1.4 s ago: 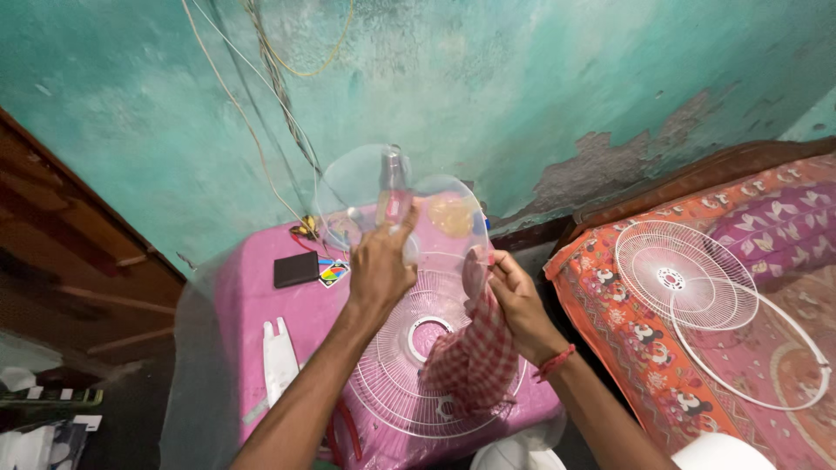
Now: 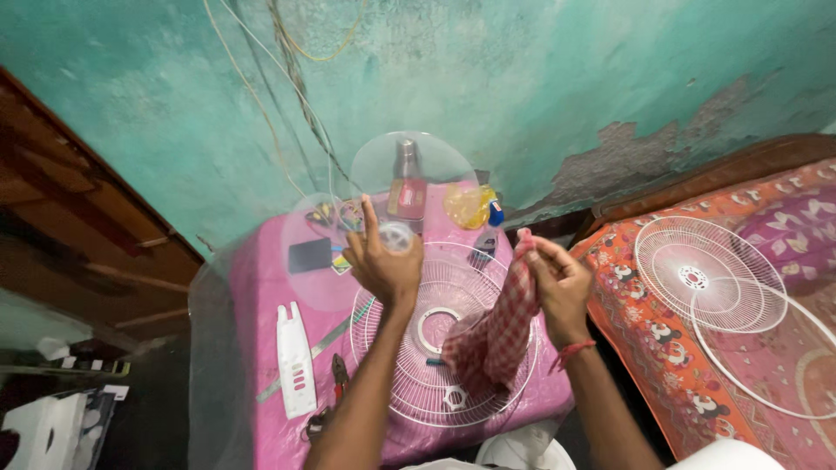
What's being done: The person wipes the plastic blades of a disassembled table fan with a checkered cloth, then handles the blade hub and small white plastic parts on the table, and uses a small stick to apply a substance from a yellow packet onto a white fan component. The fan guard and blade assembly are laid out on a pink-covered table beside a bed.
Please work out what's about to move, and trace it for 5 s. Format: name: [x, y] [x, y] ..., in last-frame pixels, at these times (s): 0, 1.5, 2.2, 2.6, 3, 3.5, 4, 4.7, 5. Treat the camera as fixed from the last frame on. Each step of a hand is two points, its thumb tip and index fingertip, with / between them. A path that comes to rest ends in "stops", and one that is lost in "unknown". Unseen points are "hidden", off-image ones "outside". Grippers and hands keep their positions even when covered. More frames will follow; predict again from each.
translucent three-blade fan propeller: [397, 239] [468, 218] [414, 172] [412, 166] [420, 162] [417, 184] [423, 191] [389, 178] [385, 174]
red checkered cloth: [498, 334] [544, 287] [500, 253] [425, 295] [429, 292] [451, 302] [456, 288] [442, 303] [434, 299]
left hand: [413, 240]/[361, 198] [425, 208]/[418, 183] [388, 189]/[379, 170] [385, 202]/[386, 184] [394, 203]/[393, 177] [386, 213]/[390, 184] [374, 208]/[390, 185] [345, 212]/[358, 193] [357, 212]/[361, 193]
right hand: [532, 256]/[530, 239] [556, 180]/[557, 174] [514, 194]/[513, 177] [442, 218]/[447, 214] [425, 199]/[433, 185] [476, 188]/[480, 182] [454, 206]/[457, 195] [478, 236]/[473, 239] [463, 239]/[455, 251]

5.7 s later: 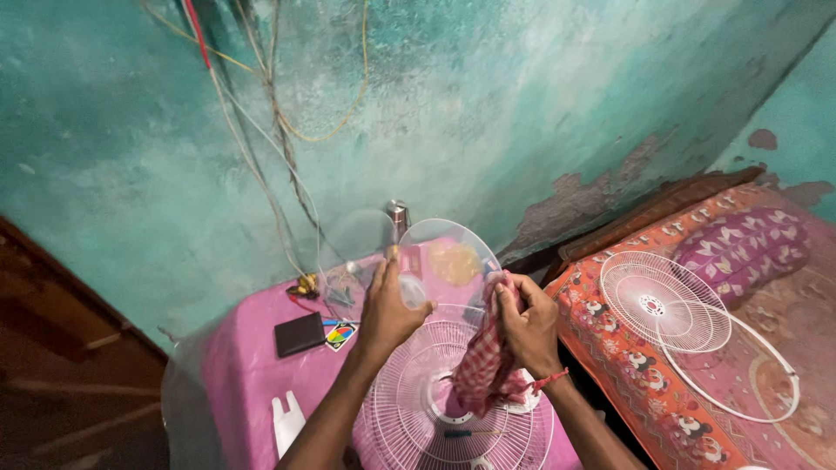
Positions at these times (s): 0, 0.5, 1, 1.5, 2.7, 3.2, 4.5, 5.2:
translucent three-blade fan propeller: [410, 287] [424, 297] [455, 322] [434, 294] [397, 262] [391, 253] [407, 271] [368, 290]
red checkered cloth: [486, 359] [487, 365] [479, 413] [479, 386] [480, 389] [490, 382] [488, 412] [487, 411]
left hand: [430, 305]/[392, 253] [438, 308]/[415, 249] [467, 339]/[454, 268] [442, 300]/[414, 245] [385, 294]/[399, 274] [378, 288]/[391, 275] [410, 284]/[406, 282] [367, 298]/[373, 298]
right hand: [502, 287]/[501, 279] [516, 283]/[503, 267] [472, 271]/[463, 261] [471, 299]/[457, 293] [503, 306]/[492, 301] [520, 287]/[515, 279] [456, 309]/[454, 291] [474, 309]/[467, 296]

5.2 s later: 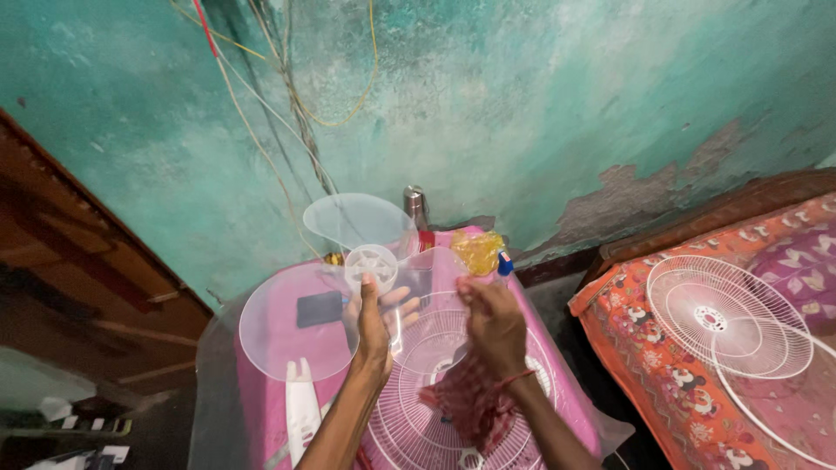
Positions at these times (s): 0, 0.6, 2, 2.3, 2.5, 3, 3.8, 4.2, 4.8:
translucent three-blade fan propeller: [371, 269] [371, 275] [427, 263] [486, 285] [484, 296] [484, 298] [445, 282] [428, 274] [378, 241]
red checkered cloth: [472, 398] [490, 371] [497, 383] [526, 401] [524, 410] [526, 414] [491, 392] [488, 373] [479, 364]
left hand: [365, 276]/[379, 278] [365, 284]/[386, 293] [417, 302]/[407, 291] outside/[488, 456] outside/[492, 461] outside/[501, 457] [464, 303]/[428, 248] [447, 290]/[413, 241] [397, 252]/[351, 225]
right hand: [471, 296]/[465, 282] [517, 289]/[509, 277] [464, 261]/[468, 268] [516, 283]/[521, 289] [515, 293]/[523, 306] [516, 300]/[519, 308] [473, 284]/[478, 282] [480, 295]/[484, 273] [498, 283]/[503, 270]

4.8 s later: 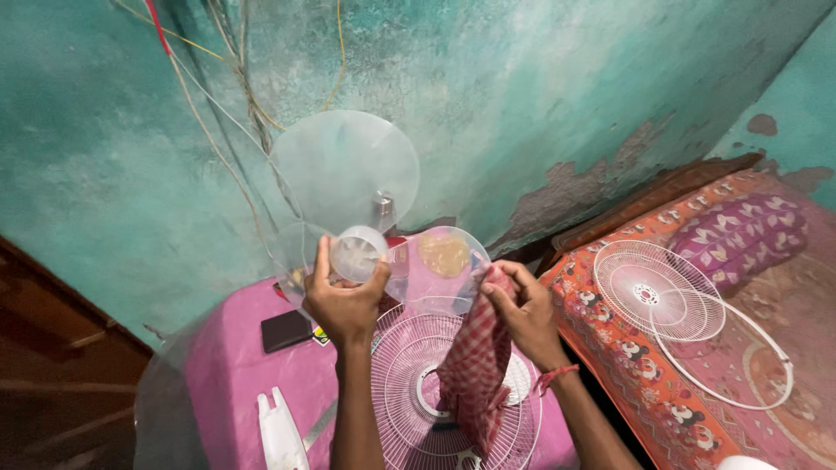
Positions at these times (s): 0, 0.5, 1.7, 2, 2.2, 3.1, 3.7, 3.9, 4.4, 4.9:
translucent three-blade fan propeller: [359, 255] [401, 268] [388, 238] [389, 231] [385, 228] [400, 247] [393, 252] [394, 251] [411, 247] [374, 251]
red checkered cloth: [475, 369] [468, 376] [475, 357] [459, 358] [454, 357] [441, 384] [447, 368] [444, 377] [457, 361] [443, 392]
left hand: [382, 264]/[327, 239] [370, 257]/[394, 246] [402, 256]/[391, 244] [402, 251]/[385, 229] [402, 247]/[385, 225] [420, 271]/[399, 246] [411, 274]/[395, 244] [405, 278]/[394, 246] [432, 273]/[423, 241] [388, 269]/[370, 248]
right hand: [486, 285]/[488, 272] [470, 297]/[466, 287] [418, 303]/[415, 290] [449, 285]/[439, 266] [451, 233]/[452, 216] [436, 269]/[423, 257] [408, 268]/[399, 251] [409, 274]/[400, 263] [431, 243]/[430, 231] [457, 283]/[449, 274]

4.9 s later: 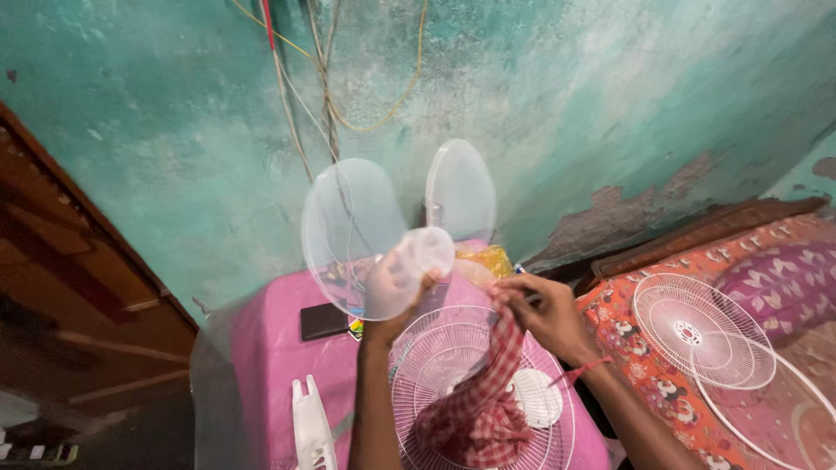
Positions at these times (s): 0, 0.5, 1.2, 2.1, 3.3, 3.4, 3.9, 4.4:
translucent three-blade fan propeller: [426, 253] [424, 252] [492, 306] [467, 338] [526, 313] [527, 313] [542, 330] [533, 363]
red checkered cloth: [481, 402] [511, 383] [550, 388] [572, 441] [568, 457] [570, 456] [595, 462] [602, 465]
left hand: [439, 272]/[421, 250] [421, 255]/[422, 254] [491, 325]/[480, 294] [414, 377]/[407, 372] [392, 308]/[419, 332] [395, 315]/[421, 334] [547, 379]/[534, 329] [561, 396]/[554, 319]
right hand: [505, 295]/[497, 285] [559, 285]/[560, 271] [568, 311]/[563, 301] [587, 320]/[559, 334] [645, 370]/[619, 383] [649, 372]/[619, 379] [680, 368]/[636, 369] [641, 367]/[603, 376]

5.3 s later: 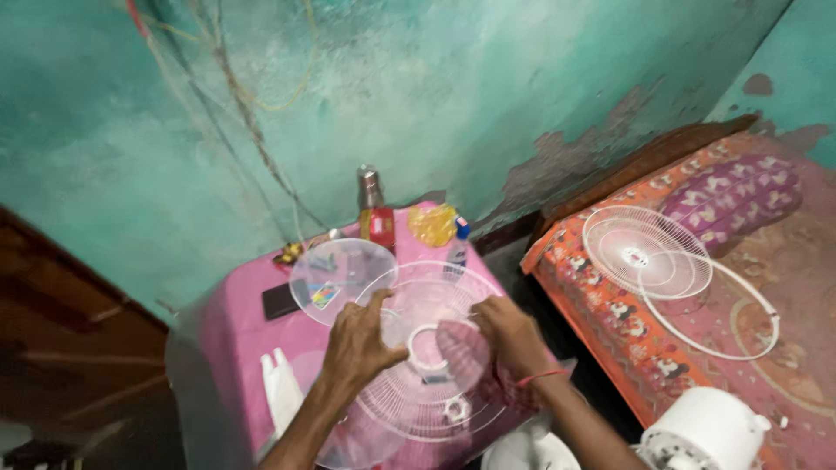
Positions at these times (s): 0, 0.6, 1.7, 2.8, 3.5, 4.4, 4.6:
translucent three-blade fan propeller: [380, 329] [284, 374] [338, 364] [359, 369] [442, 375] [473, 349] [479, 340]
red checkered cloth: [481, 362] [490, 350] [453, 407] [620, 341] [794, 331] [730, 377] [721, 366]
left hand: [402, 348]/[388, 292] [302, 387]/[278, 350] [361, 375]/[330, 341] [378, 378]/[350, 349] [467, 383]/[434, 352] [493, 357]/[465, 327] [498, 345]/[471, 317]
right hand: [477, 323]/[474, 313] [535, 284]/[537, 283] [456, 374]/[456, 374] [686, 291]/[661, 280] outside [810, 353]/[784, 346] [783, 331]/[768, 328]

